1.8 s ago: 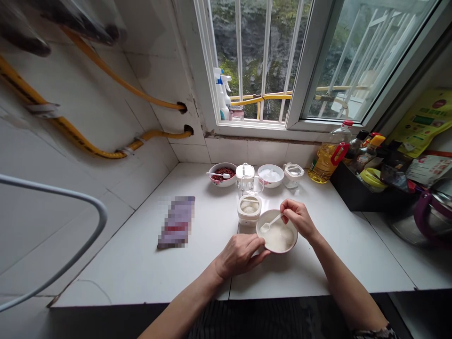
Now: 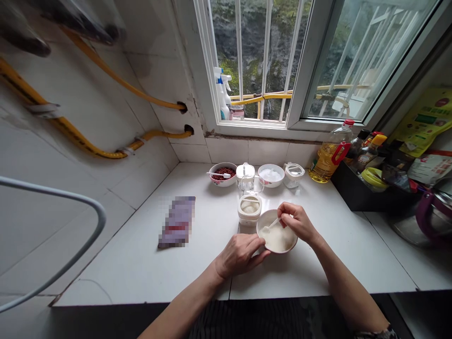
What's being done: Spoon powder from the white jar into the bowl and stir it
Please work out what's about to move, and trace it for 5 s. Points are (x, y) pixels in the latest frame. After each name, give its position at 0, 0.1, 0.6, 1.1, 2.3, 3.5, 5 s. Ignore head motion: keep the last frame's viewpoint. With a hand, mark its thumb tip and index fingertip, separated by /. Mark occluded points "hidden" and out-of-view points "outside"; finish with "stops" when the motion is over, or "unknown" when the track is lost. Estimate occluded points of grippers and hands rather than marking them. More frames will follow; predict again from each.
small white plastic spoon: (273, 224) (274, 221) (273, 230) (276, 219) (278, 223) (271, 203) (277, 222)
right hand: (282, 217)/(280, 220) (285, 214)/(283, 215) (281, 222)/(278, 228) (287, 209)/(286, 211) (285, 211)/(283, 214) (283, 201)/(282, 202) (288, 212)/(286, 214)

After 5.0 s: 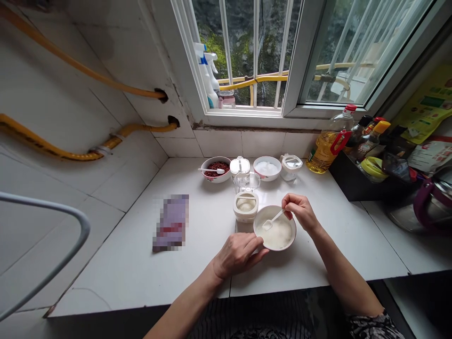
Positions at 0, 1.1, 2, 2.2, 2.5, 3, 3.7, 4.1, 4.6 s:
small white plastic spoon: (275, 218) (269, 206) (275, 216) (273, 210) (265, 199) (270, 206) (276, 223) (270, 209) (261, 204)
right hand: (286, 208)/(284, 210) (285, 205)/(283, 206) (287, 207)/(286, 209) (286, 203)/(286, 205) (278, 202)/(277, 203) (286, 207)/(284, 211) (286, 212)/(285, 215) (285, 203)/(283, 203) (275, 212)/(269, 216)

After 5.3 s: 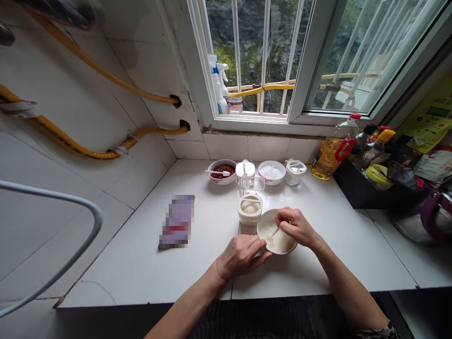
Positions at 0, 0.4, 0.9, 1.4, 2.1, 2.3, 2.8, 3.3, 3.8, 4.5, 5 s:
small white plastic spoon: (275, 233) (279, 223) (271, 205) (265, 206) (278, 233) (279, 228) (279, 218) (268, 202) (272, 205) (278, 230) (278, 216)
right hand: (282, 224)/(282, 229) (291, 212)/(290, 213) (284, 204)/(284, 206) (279, 210)/(277, 209) (286, 225)/(283, 230) (287, 218)/(285, 220) (291, 207)/(291, 208) (281, 205)/(281, 205) (287, 208)/(285, 207) (286, 219)/(283, 224) (291, 206)/(288, 208)

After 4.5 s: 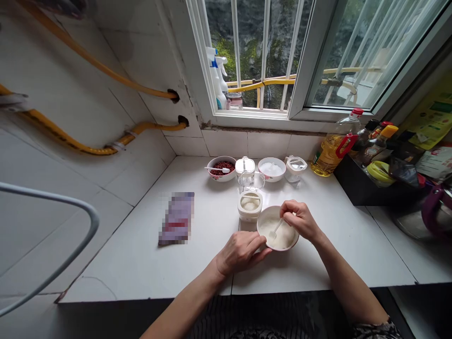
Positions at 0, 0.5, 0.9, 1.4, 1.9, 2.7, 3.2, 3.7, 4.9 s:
small white plastic spoon: (278, 227) (278, 213) (264, 205) (277, 213) (273, 220) (266, 202) (272, 204) (271, 221) (274, 219)
right hand: (286, 216)/(283, 221) (291, 203)/(288, 205) (277, 209)/(274, 210) (290, 209)/(287, 213) (286, 214)/(284, 215) (280, 207)/(278, 208) (287, 204)/(285, 205) (282, 213)/(276, 219) (285, 211)/(282, 215)

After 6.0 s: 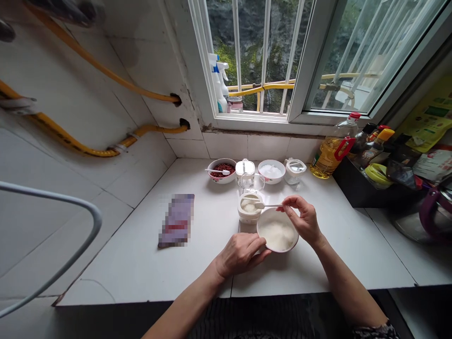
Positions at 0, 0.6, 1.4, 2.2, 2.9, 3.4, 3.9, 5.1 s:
small white plastic spoon: (268, 205) (272, 223) (270, 203) (276, 216) (276, 223) (273, 231) (277, 222) (276, 216)
right hand: (285, 205)/(284, 206) (283, 215)/(280, 219) (282, 202)/(283, 202) (287, 209)/(283, 213) (286, 214)/(283, 218) (284, 222)/(278, 227) (288, 211)/(286, 213) (285, 208)/(281, 211)

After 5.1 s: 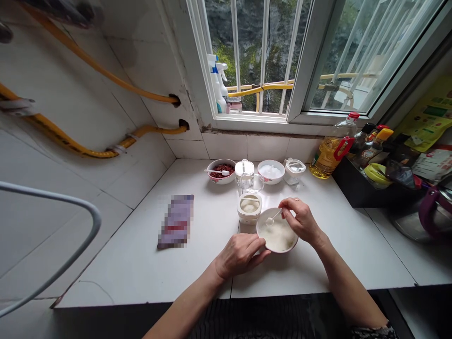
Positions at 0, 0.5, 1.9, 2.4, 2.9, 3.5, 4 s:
small white plastic spoon: (275, 216) (273, 221) (273, 205) (273, 228) (278, 221) (278, 219) (263, 206)
right hand: (284, 208)/(280, 211) (283, 210)/(280, 213) (289, 205)/(286, 204) (283, 217)/(279, 222) (289, 210)/(286, 213) (289, 208)/(287, 210) (278, 208)/(275, 209)

